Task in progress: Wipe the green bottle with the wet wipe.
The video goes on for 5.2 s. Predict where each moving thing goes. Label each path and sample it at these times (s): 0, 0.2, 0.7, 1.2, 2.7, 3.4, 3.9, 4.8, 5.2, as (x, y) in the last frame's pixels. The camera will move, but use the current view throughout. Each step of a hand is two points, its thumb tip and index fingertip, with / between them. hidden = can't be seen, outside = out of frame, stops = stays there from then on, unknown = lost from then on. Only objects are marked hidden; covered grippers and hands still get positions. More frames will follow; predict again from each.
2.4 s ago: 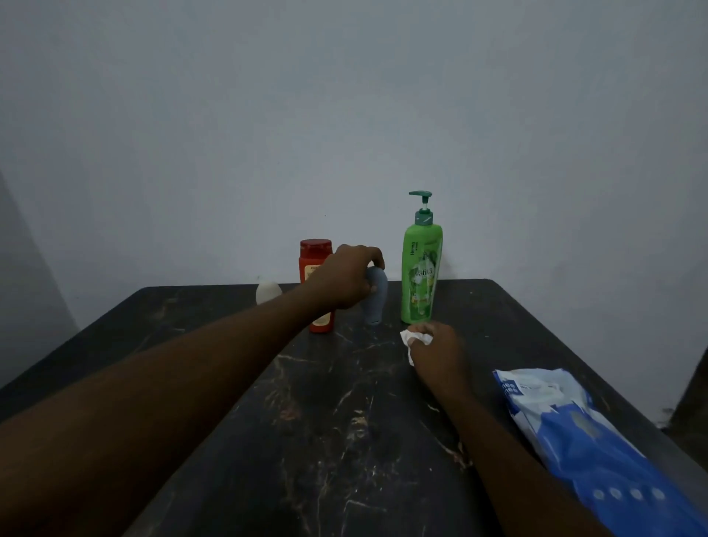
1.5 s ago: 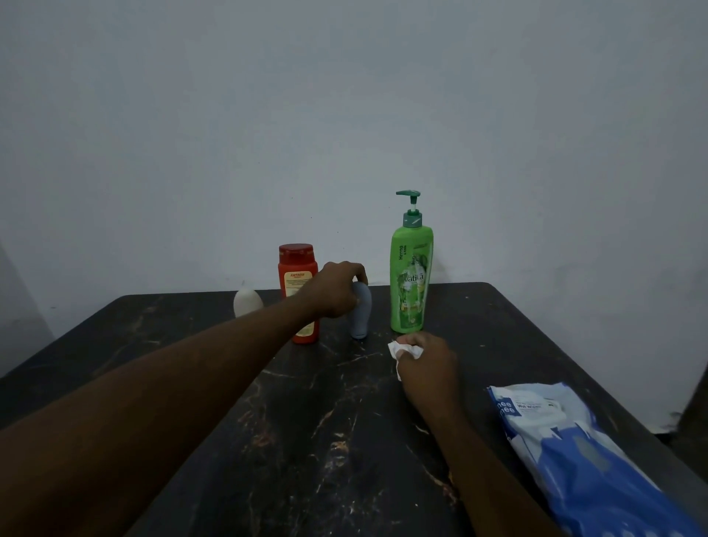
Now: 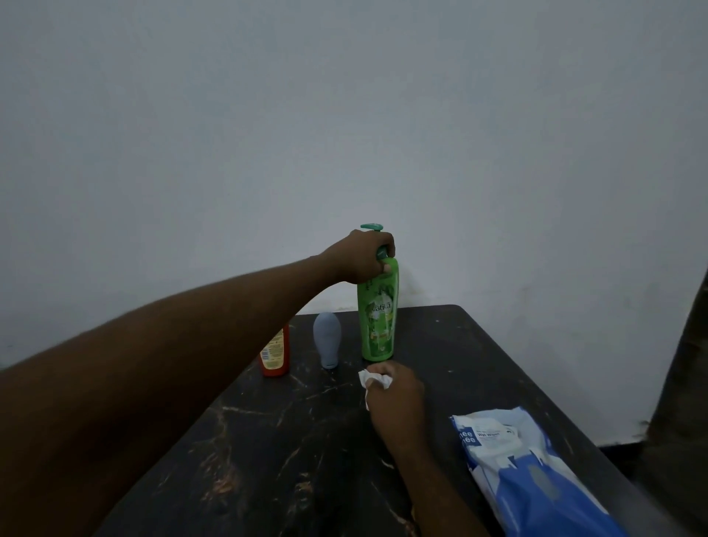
green pump bottle: (377, 303) (373, 303) (317, 357) (265, 432) (288, 465) (287, 465) (288, 463) (284, 469) (289, 476)
white wet wipe: (373, 381) (383, 376) (405, 371) (386, 400) (369, 460) (282, 506) (209, 533) (273, 523) (384, 455)
left hand: (386, 264)/(389, 254) (378, 264)/(378, 253) (285, 311)/(280, 300) (200, 419)/(194, 404) (212, 515)/(216, 472) (212, 514)/(209, 497) (208, 518)/(213, 489) (190, 526)/(221, 472) (212, 523)/(208, 500)
right hand: (374, 381)/(369, 368) (384, 374)/(383, 364) (402, 367)/(402, 356) (386, 390)/(387, 373) (367, 457)/(375, 435) (277, 504)/(278, 496) (212, 526)/(219, 521) (269, 510)/(262, 516) (384, 443)/(378, 451)

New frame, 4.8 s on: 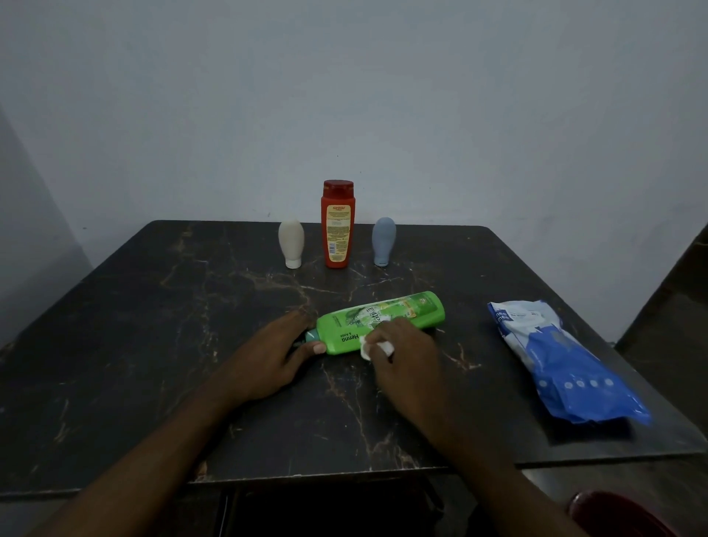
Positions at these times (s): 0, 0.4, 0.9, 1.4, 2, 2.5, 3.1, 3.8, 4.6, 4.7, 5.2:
white wet wipe: (374, 349) (449, 317) (332, 357) (324, 343) (314, 337) (326, 358) (355, 352) (404, 334) (450, 325) (458, 327) (448, 323)
left hand: (324, 342)/(324, 321) (329, 347)/(320, 336) (326, 348)/(321, 334) (324, 352)/(322, 337) (322, 356)/(322, 336) (323, 357)/(318, 340) stops
right hand: (371, 342)/(367, 344) (449, 310)/(445, 314) (333, 344)/(329, 351) (323, 337)/(321, 334) (316, 336)/(311, 332) (326, 354)/(324, 351) (355, 342)/(346, 344) (397, 327)/(392, 328) (448, 320)/(441, 319) (457, 321)/(454, 320) (443, 318)/(440, 321)

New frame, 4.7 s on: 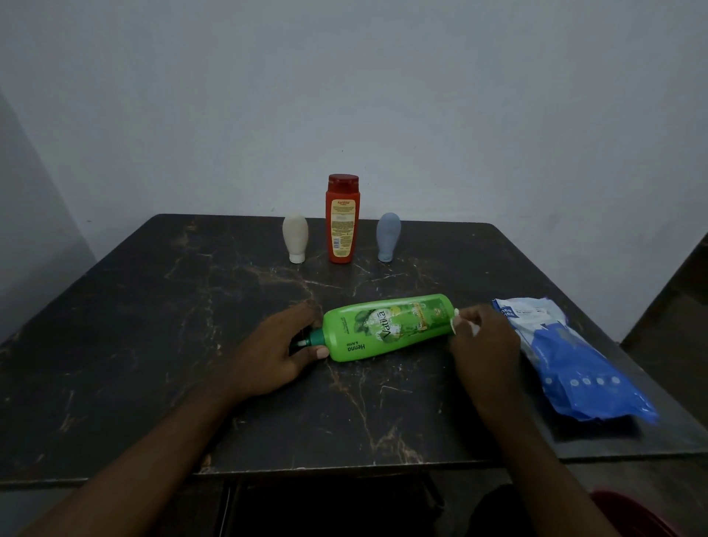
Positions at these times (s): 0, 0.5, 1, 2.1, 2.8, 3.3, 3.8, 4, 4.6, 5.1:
white wet wipe: (462, 323) (453, 318) (397, 333) (377, 325) (331, 306) (429, 316) (392, 323) (463, 304) (459, 305) (375, 311)
right hand: (462, 317)/(459, 315) (448, 314)/(444, 317) (393, 330)/(392, 319) (371, 313)/(366, 316) (327, 312)/(330, 302) (428, 305)/(419, 311) (398, 317)/(391, 312) (461, 293)/(452, 299) (462, 301)/(456, 299) (379, 314)/(370, 293)

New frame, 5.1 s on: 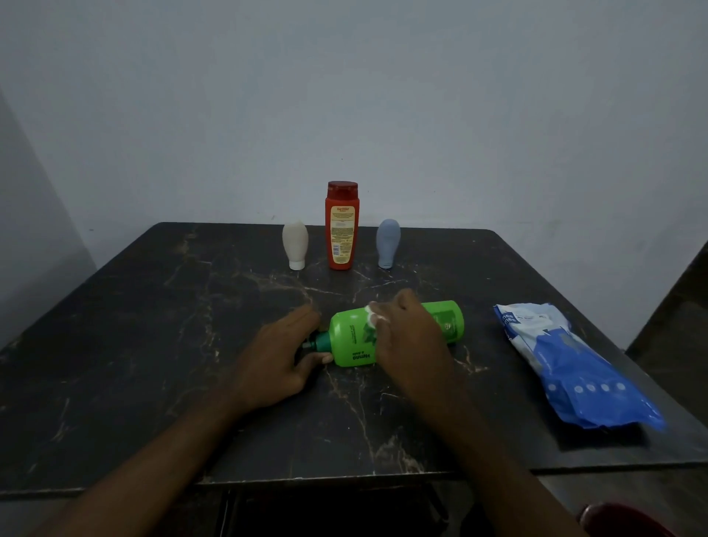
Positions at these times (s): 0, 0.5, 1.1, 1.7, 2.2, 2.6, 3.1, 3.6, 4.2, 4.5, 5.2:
white wet wipe: (374, 317) (351, 319) (406, 306) (380, 307) (374, 314) (464, 314) (352, 328) (350, 334) (425, 324) (423, 333) (429, 337)
left hand: (332, 354)/(320, 338) (332, 355)/(324, 337) (333, 355)/(325, 339) (329, 355)/(328, 336) (316, 356)/(327, 332) (314, 354)/(326, 330) (318, 361)/(323, 334) (320, 358)/(323, 333) (324, 355)/(328, 337) (331, 362)/(332, 340) (329, 362)/(324, 343)
right hand: (379, 319)/(370, 298) (351, 327)/(346, 303) (398, 321)/(396, 299) (379, 308)/(372, 296) (370, 326)/(360, 302) (462, 316)/(458, 301) (354, 333)/(345, 302) (341, 324)/(334, 320) (414, 317)/(412, 321) (413, 325)/(410, 326) (426, 333)/(414, 330)

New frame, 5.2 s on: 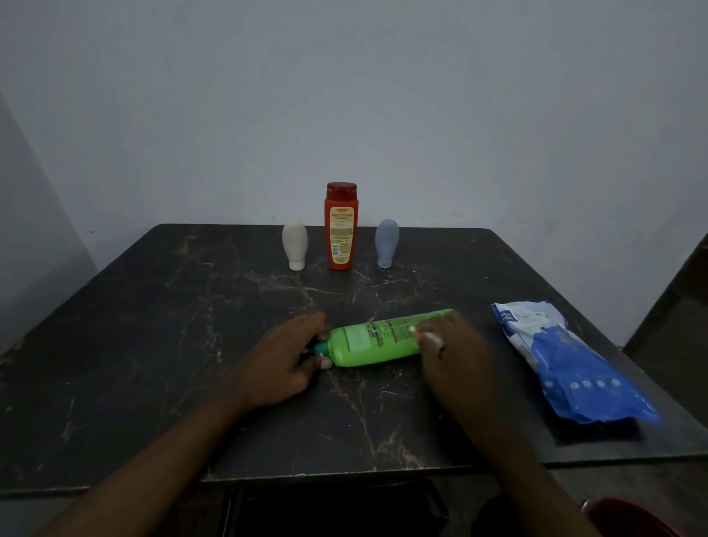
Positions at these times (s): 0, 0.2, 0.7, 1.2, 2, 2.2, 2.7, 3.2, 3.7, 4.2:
green pump bottle: (386, 338) (388, 336) (387, 338) (388, 336) (394, 334) (395, 334) (395, 334) (403, 338) (391, 337) (391, 335)
white wet wipe: (428, 337) (473, 333) (439, 342) (394, 348) (338, 340) (338, 333) (342, 329) (344, 333) (458, 337) (385, 343)
right hand: (424, 332)/(413, 330) (469, 327)/(463, 331) (429, 338)/(427, 339) (393, 338)/(383, 338) (333, 339)/(330, 337) (331, 337)/(329, 330) (340, 337)/(336, 326) (337, 340)/(333, 329) (453, 330)/(446, 326) (384, 337)/(376, 336)

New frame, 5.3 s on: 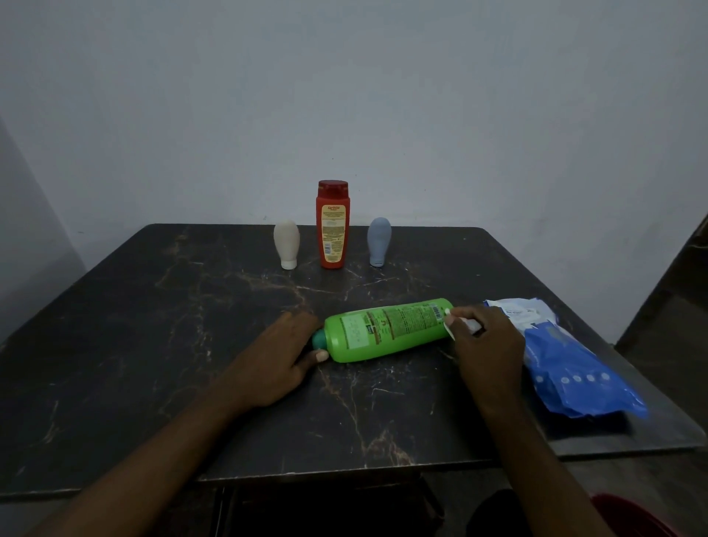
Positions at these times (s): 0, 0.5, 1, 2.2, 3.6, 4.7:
white wet wipe: (460, 324) (463, 323) (463, 322) (452, 321) (364, 330) (370, 330)
left hand: (327, 351)/(322, 340) (332, 349)/(324, 343) (333, 349)/(328, 337) (334, 351)/(333, 333) (325, 355)/(331, 332) (316, 367)/(334, 331)
right hand: (456, 316)/(453, 313) (464, 317)/(464, 309) (465, 313)/(460, 312) (453, 313)/(451, 309) (369, 328)/(363, 312) (368, 328)/(366, 309)

